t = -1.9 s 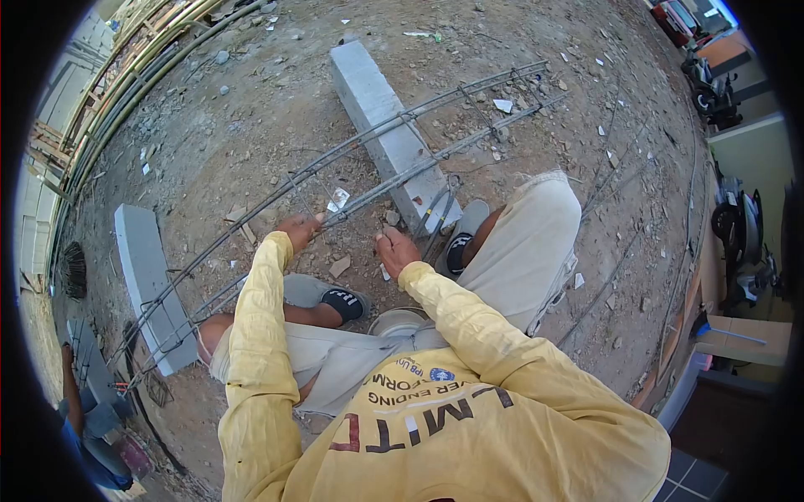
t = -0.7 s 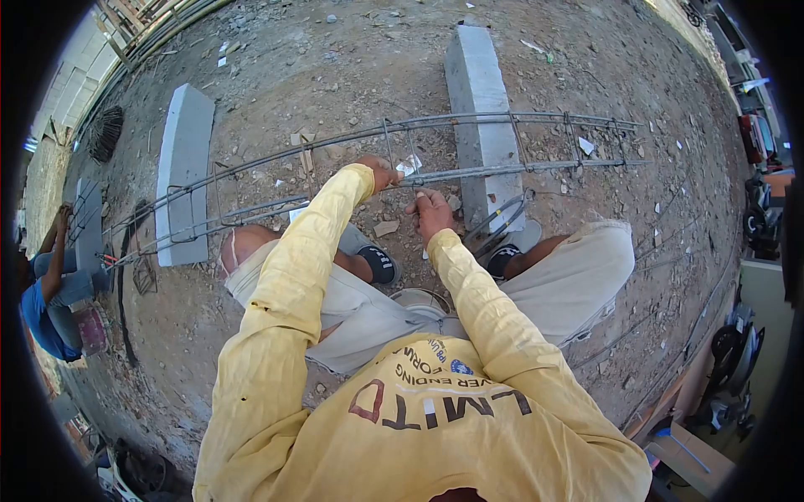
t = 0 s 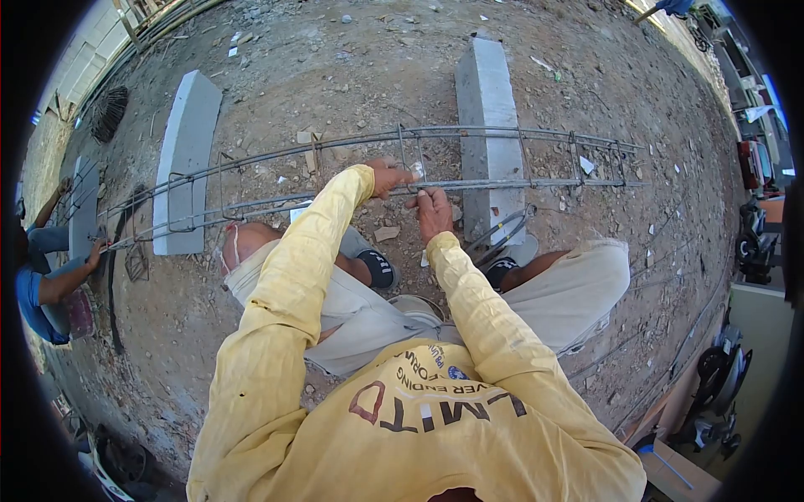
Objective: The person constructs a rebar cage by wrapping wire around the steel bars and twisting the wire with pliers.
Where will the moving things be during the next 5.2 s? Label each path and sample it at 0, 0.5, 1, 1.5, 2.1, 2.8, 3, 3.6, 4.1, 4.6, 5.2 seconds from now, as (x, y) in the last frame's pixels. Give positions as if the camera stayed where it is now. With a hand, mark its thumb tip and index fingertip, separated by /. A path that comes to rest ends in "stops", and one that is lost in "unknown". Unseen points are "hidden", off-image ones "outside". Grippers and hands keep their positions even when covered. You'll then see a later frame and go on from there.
left hand: (416, 174)/(398, 175) (409, 164)/(403, 178) (405, 195)/(399, 202) (391, 205)/(385, 198) (396, 197)/(385, 184) (385, 196)/(387, 186) (389, 196)/(389, 183) (393, 193)/(395, 184) (404, 172)/(389, 184) (409, 179)/(392, 189) (407, 178)/(394, 184)
right hand: (421, 193)/(418, 194) (405, 191)/(415, 189) (409, 194)/(416, 193) (410, 197)/(417, 194) (403, 198)/(418, 197) (403, 198)/(419, 196) (403, 198)/(418, 195) (406, 199)/(421, 197) (411, 202)/(412, 201) (411, 210)/(410, 204) (395, 211)/(398, 208)

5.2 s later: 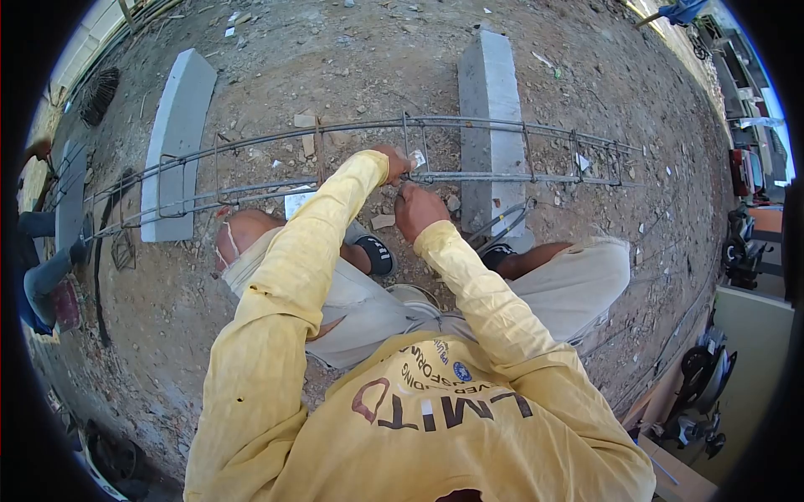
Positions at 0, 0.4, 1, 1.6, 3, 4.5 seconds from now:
long steel pincer pliers with yellow bands: (504, 221) (504, 221) (504, 221) (509, 222) (448, 209) (430, 204)
right hand: (401, 199)/(403, 196) (417, 171)/(422, 173) (409, 195)/(410, 206) (499, 212)/(519, 221) (463, 240)/(463, 213) (455, 236)/(454, 220)

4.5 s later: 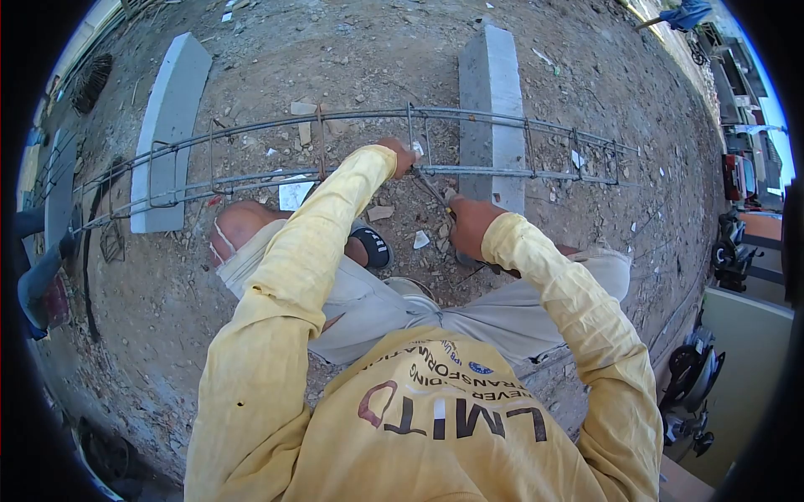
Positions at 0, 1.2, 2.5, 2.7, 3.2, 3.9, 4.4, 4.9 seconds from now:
long steel pincer pliers with yellow bands: (438, 197) (444, 228) (441, 224) (443, 229) (444, 228) (428, 226) (484, 233) (579, 182)
left hand: (417, 159)/(406, 162) (415, 156)/(401, 164) (418, 155)/(404, 166) (418, 156)/(404, 165) (415, 159)/(404, 163) (417, 160)/(402, 164) (426, 122)/(408, 127) (444, 185)/(442, 199)
right hand: (461, 230)/(459, 214) (433, 244)/(421, 245) (441, 244)/(428, 255) (458, 236)/(422, 253) (447, 240)/(431, 253) (429, 250)/(427, 243) (483, 248)/(472, 261) (563, 263)/(560, 250)

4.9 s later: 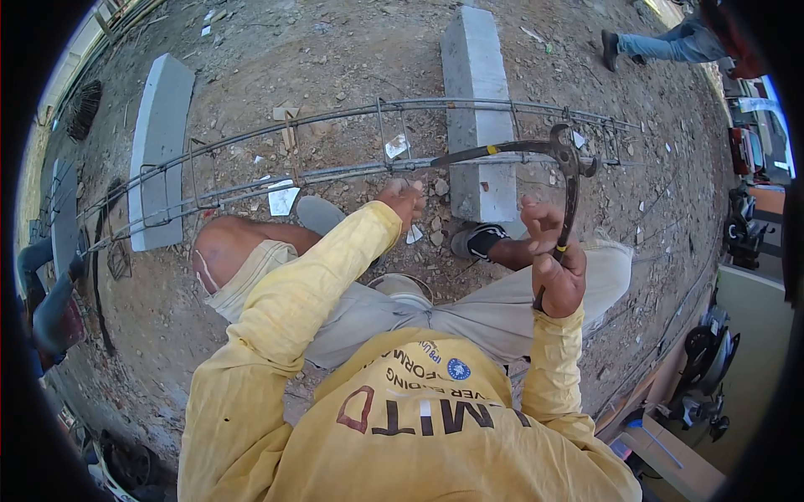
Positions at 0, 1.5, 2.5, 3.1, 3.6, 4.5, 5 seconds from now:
long steel pincer pliers with yellow bands: (550, 169) (422, 192) (403, 219) (408, 236) (419, 223) (409, 231) (415, 234)
left hand: (419, 180)/(419, 194) (415, 198)/(418, 205) (399, 209)/(399, 204) (413, 180)/(420, 200) (414, 182)/(424, 196) (418, 185)/(405, 205) (421, 197)/(405, 196)
right hand: (537, 264)/(535, 248) (448, 215)/(437, 199) (402, 229)/(403, 217) (408, 237)/(392, 244) (417, 253)/(435, 231) (413, 229)/(394, 221) (406, 247)/(402, 225)

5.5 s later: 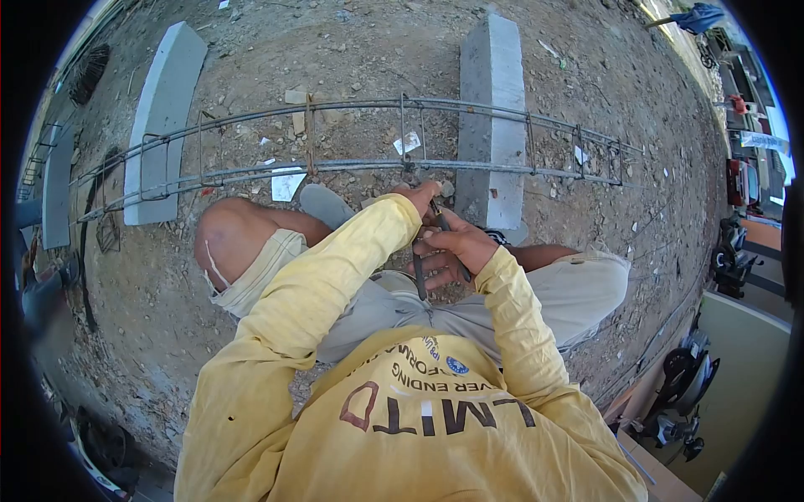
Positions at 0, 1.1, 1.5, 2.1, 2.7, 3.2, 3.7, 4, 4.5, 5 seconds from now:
long steel pincer pliers with yellow bands: (428, 231) (417, 221) (415, 218) (424, 241) (432, 238) (436, 240) (434, 238) (433, 232) (432, 237) (432, 239)
left hand: (437, 186)/(429, 207) (414, 198)/(414, 197) (419, 199)/(408, 193) (424, 182)/(427, 200) (439, 192)/(429, 215) (430, 182)/(435, 202) (430, 179)/(429, 206) (431, 184)/(425, 204) (424, 177)/(429, 196) (419, 178)/(420, 197)
right hand: (429, 238)/(424, 219) (410, 241)/(411, 233) (408, 229)/(413, 220) (412, 249)/(410, 258) (417, 251)/(414, 263) (424, 265)/(445, 248) (423, 252)/(438, 241) (427, 251)/(434, 248) (421, 251)/(420, 251) (425, 251)/(444, 232)

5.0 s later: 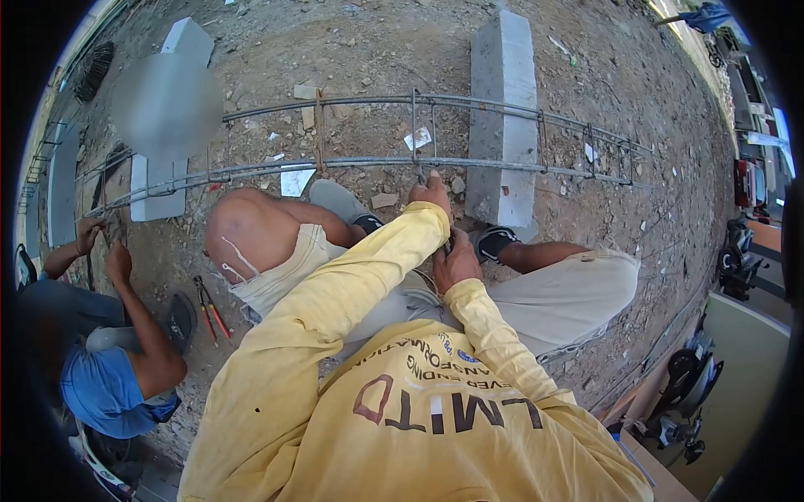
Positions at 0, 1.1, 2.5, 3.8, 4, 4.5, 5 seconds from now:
long steel pincer pliers with yellow bands: (443, 236) (445, 217) (437, 242) (414, 226) (437, 237) (417, 219) (444, 227)
left hand: (431, 175)/(431, 193) (447, 176)/(427, 187) (436, 170)/(437, 189) (440, 171)/(431, 193) (442, 168)/(440, 188) (403, 175)/(409, 188) (404, 182)/(406, 185)
right hand: (437, 248)/(456, 229) (437, 237)/(439, 257) (436, 247)/(422, 265) (406, 234)/(413, 238) (444, 245)/(425, 270) (429, 250)/(420, 244) (451, 235)/(437, 227)

